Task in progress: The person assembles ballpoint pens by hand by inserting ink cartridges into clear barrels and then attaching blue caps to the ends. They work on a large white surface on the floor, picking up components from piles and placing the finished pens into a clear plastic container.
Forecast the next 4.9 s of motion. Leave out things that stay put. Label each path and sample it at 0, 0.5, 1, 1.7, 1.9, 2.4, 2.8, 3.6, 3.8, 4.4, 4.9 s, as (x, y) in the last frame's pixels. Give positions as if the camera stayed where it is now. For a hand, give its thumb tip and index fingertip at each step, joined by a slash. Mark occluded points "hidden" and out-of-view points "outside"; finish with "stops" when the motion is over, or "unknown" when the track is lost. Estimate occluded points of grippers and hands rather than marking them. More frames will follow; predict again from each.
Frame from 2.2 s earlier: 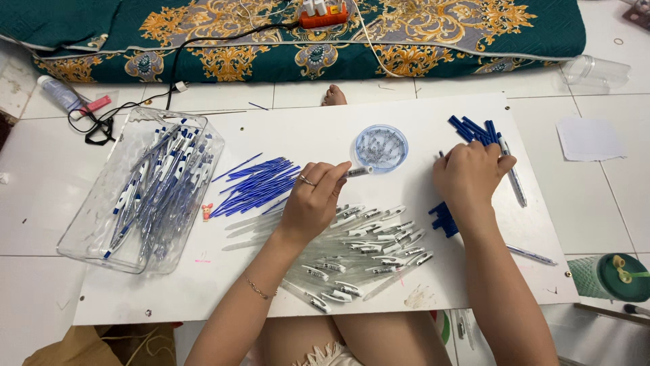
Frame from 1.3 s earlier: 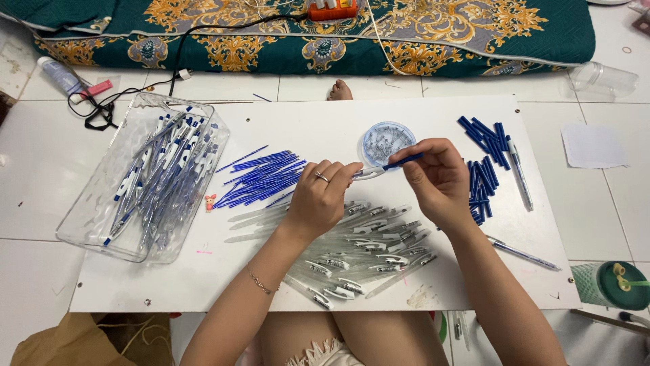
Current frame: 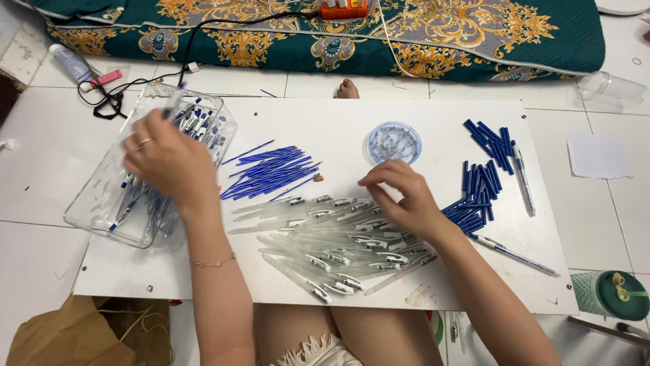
thin blue ink cartridge: hidden hidden hidden (319, 167) (326, 164) (342, 167) (337, 157) (341, 160) (348, 164) (369, 182) (334, 148)
tiny metal spring: hidden hidden hidden hidden hidden (370, 174) (372, 178) (372, 179) (373, 176) (383, 173) hidden
left hand: (167, 129)/(167, 117) (262, 145)/(263, 144) (311, 177)/(304, 181) (324, 167)/(316, 168) (329, 169)/(323, 166) (351, 171)/(350, 165) (324, 148)/(319, 143) (328, 150)/(324, 145) (347, 158)/(342, 155) (366, 187)/(374, 180) (334, 154)/(339, 151)
right hand: (368, 186)/(360, 183) (363, 195)/(359, 190) (401, 163)/(399, 157) (400, 161)/(402, 161) (404, 151)/(406, 150) (376, 173)/(373, 174) (375, 178)/(376, 182) (376, 177)/(375, 182) (376, 177)/(374, 178) (384, 172)/(393, 145) (368, 215)/(369, 204)

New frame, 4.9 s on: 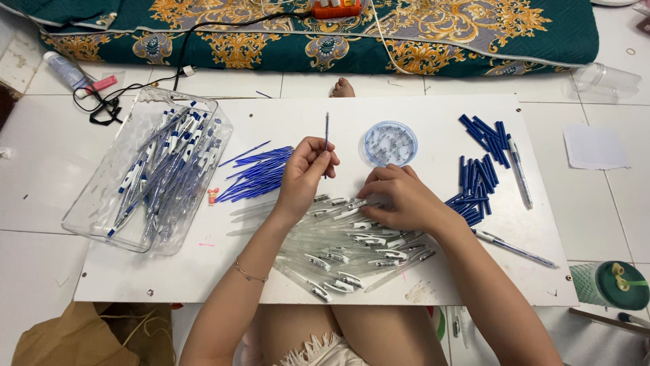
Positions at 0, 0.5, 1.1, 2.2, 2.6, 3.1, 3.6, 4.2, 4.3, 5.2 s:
thin blue ink cartridge: (327, 145) (338, 152) (354, 169) hidden hidden hidden hidden hidden hidden hidden
clear pen barrel with white clip: (347, 207) (405, 171) (404, 158) (375, 195) (346, 170) (347, 166) (352, 169) stops
dark blue pen cap: hidden hidden hidden hidden hidden hidden (420, 149) (403, 150) (404, 152) (397, 157)
left hand: (327, 152)/(332, 149) (340, 159)/(344, 156) (348, 174)/(357, 172) (361, 198)/(373, 158) (355, 170)/(365, 169) (353, 168)/(360, 163) (354, 169)/(362, 169) stops
right hand: (363, 211)/(363, 201) (412, 148)/(405, 147) (394, 154)/(390, 149) (370, 190)/(368, 186) (406, 161)/(403, 144) (458, 160)/(466, 162) (436, 134)/(435, 126) (420, 144)/(419, 137) (418, 145)/(417, 137) (406, 149)/(399, 144)

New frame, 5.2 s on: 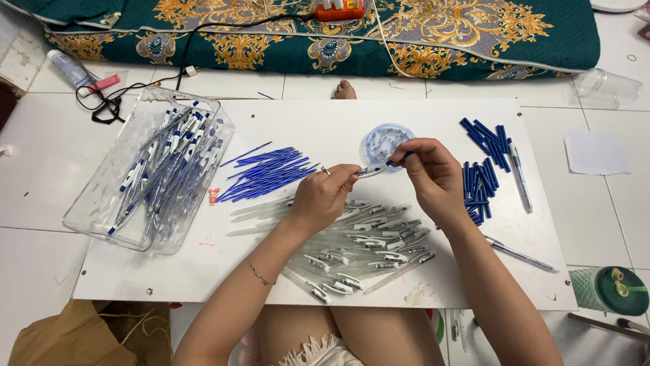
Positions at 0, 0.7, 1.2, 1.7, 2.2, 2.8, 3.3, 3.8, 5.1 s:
dark blue pen cap: (399, 160) (399, 158) (394, 162) (396, 161) (397, 159) (389, 163) (385, 170) (385, 165) hidden
left hand: (355, 173)/(361, 172) (356, 176)/(360, 173) (347, 171)/(356, 176) (349, 173)/(355, 173) (346, 167)/(350, 166) (349, 169)/(351, 167) (350, 170)/(353, 170) (353, 172)/(356, 166) (289, 170)/(289, 172)
right hand: (408, 152)/(401, 146) (407, 151)/(399, 145) (403, 155)/(395, 155) (402, 154)/(395, 154) (407, 156)/(401, 151) (393, 162)/(389, 158) (385, 171)/(382, 164) (386, 167)/(382, 160) (394, 160)/(396, 162)

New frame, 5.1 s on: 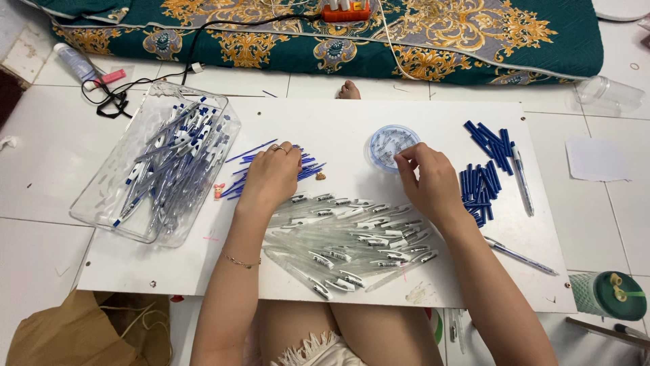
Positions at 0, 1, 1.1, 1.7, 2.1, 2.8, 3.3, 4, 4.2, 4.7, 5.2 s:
thin blue ink cartridge: hidden (336, 155) (341, 157) (357, 171) (355, 175) (339, 156) (341, 157) (359, 168) (363, 175) hidden hidden
tiny metal spring: hidden (383, 169) (381, 168) (379, 169) (366, 176) hidden hidden hidden hidden hidden hidden
clear pen barrel with white clip: hidden hidden hidden hidden hidden hidden (382, 190) (389, 170) (381, 175) (393, 181) (355, 160)
left hand: (295, 165)/(295, 167) (335, 157)/(345, 155) (345, 157)/(352, 154) (360, 170)/(370, 167) (362, 175)/(371, 168) (344, 157)/(348, 160) (350, 162)/(354, 155) (357, 168)/(360, 168) (357, 173)/(359, 173) (376, 204)/(365, 162) (357, 173)/(358, 160)
right hand: (399, 157)/(402, 160) (386, 169)/(385, 166) (385, 168)/(383, 165) (388, 163)/(382, 166) (376, 174)/(370, 170) (370, 197)/(373, 192) (382, 198)/(384, 189) (383, 168)/(376, 160) (377, 175)/(369, 168) (387, 182)/(389, 172) (454, 164)/(468, 166)

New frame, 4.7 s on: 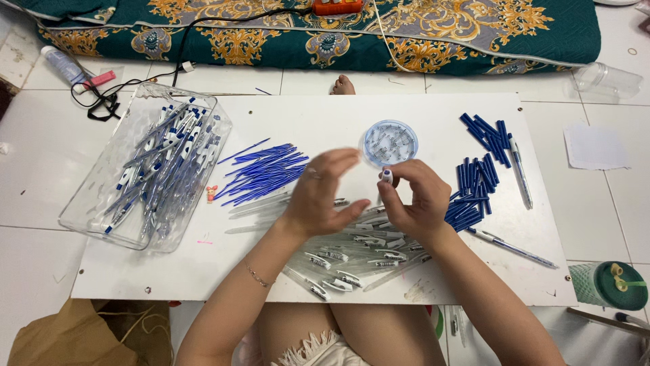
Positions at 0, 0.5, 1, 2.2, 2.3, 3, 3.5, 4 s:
clear pen barrel with white clip: (387, 179) (347, 158) (352, 158) (354, 166) stops
dark blue pen cap: hidden hidden (451, 167) (409, 151) (405, 153) (393, 154) (390, 156) (385, 164)
left hand: (370, 203)/(357, 160) (350, 172)/(351, 158) (345, 165)/(356, 152) (345, 166)/(359, 155) (344, 166)/(357, 155) (333, 164)/(354, 153) (332, 164)/(354, 154) (342, 162)/(353, 153)
right hand: (381, 180)/(383, 170) (451, 159)/(465, 160) (447, 173)/(456, 166) (414, 151)/(416, 139) (409, 153)/(409, 142) (404, 149)/(393, 150) (399, 152)/(386, 153) (390, 162)/(378, 154)

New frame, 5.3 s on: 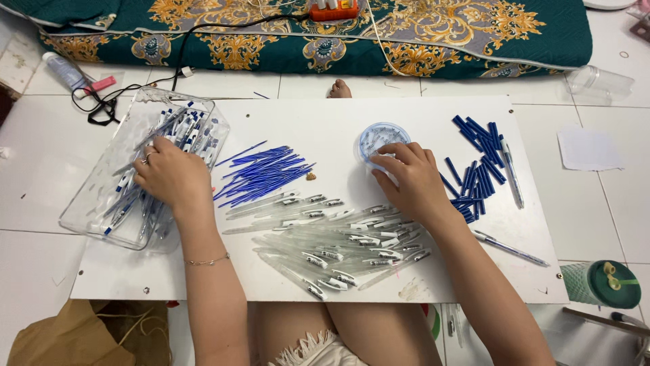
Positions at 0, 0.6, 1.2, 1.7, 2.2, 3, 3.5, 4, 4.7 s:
thin blue ink cartridge: hidden hidden hidden hidden hidden (309, 171) (315, 169) (331, 173) (348, 179)
tiny metal spring: hidden hidden hidden hidden hidden hidden hidden (389, 146) (358, 178)
left hand: (177, 155)/(166, 147) (293, 178)/(291, 173) (299, 166)/(294, 166) (344, 215)/(344, 211) (363, 235)/(351, 226) (340, 200)/(338, 198) (332, 195)/(330, 193) (339, 187)/(339, 182) (353, 182)/(351, 180)
right hand: (376, 170)/(371, 161) (380, 171)/(378, 159) (376, 170)/(376, 157) (379, 169)/(378, 163) (381, 167)/(382, 163) (380, 168)/(380, 164) (385, 160)/(385, 160) (393, 147)/(391, 149) (365, 182)/(359, 175)

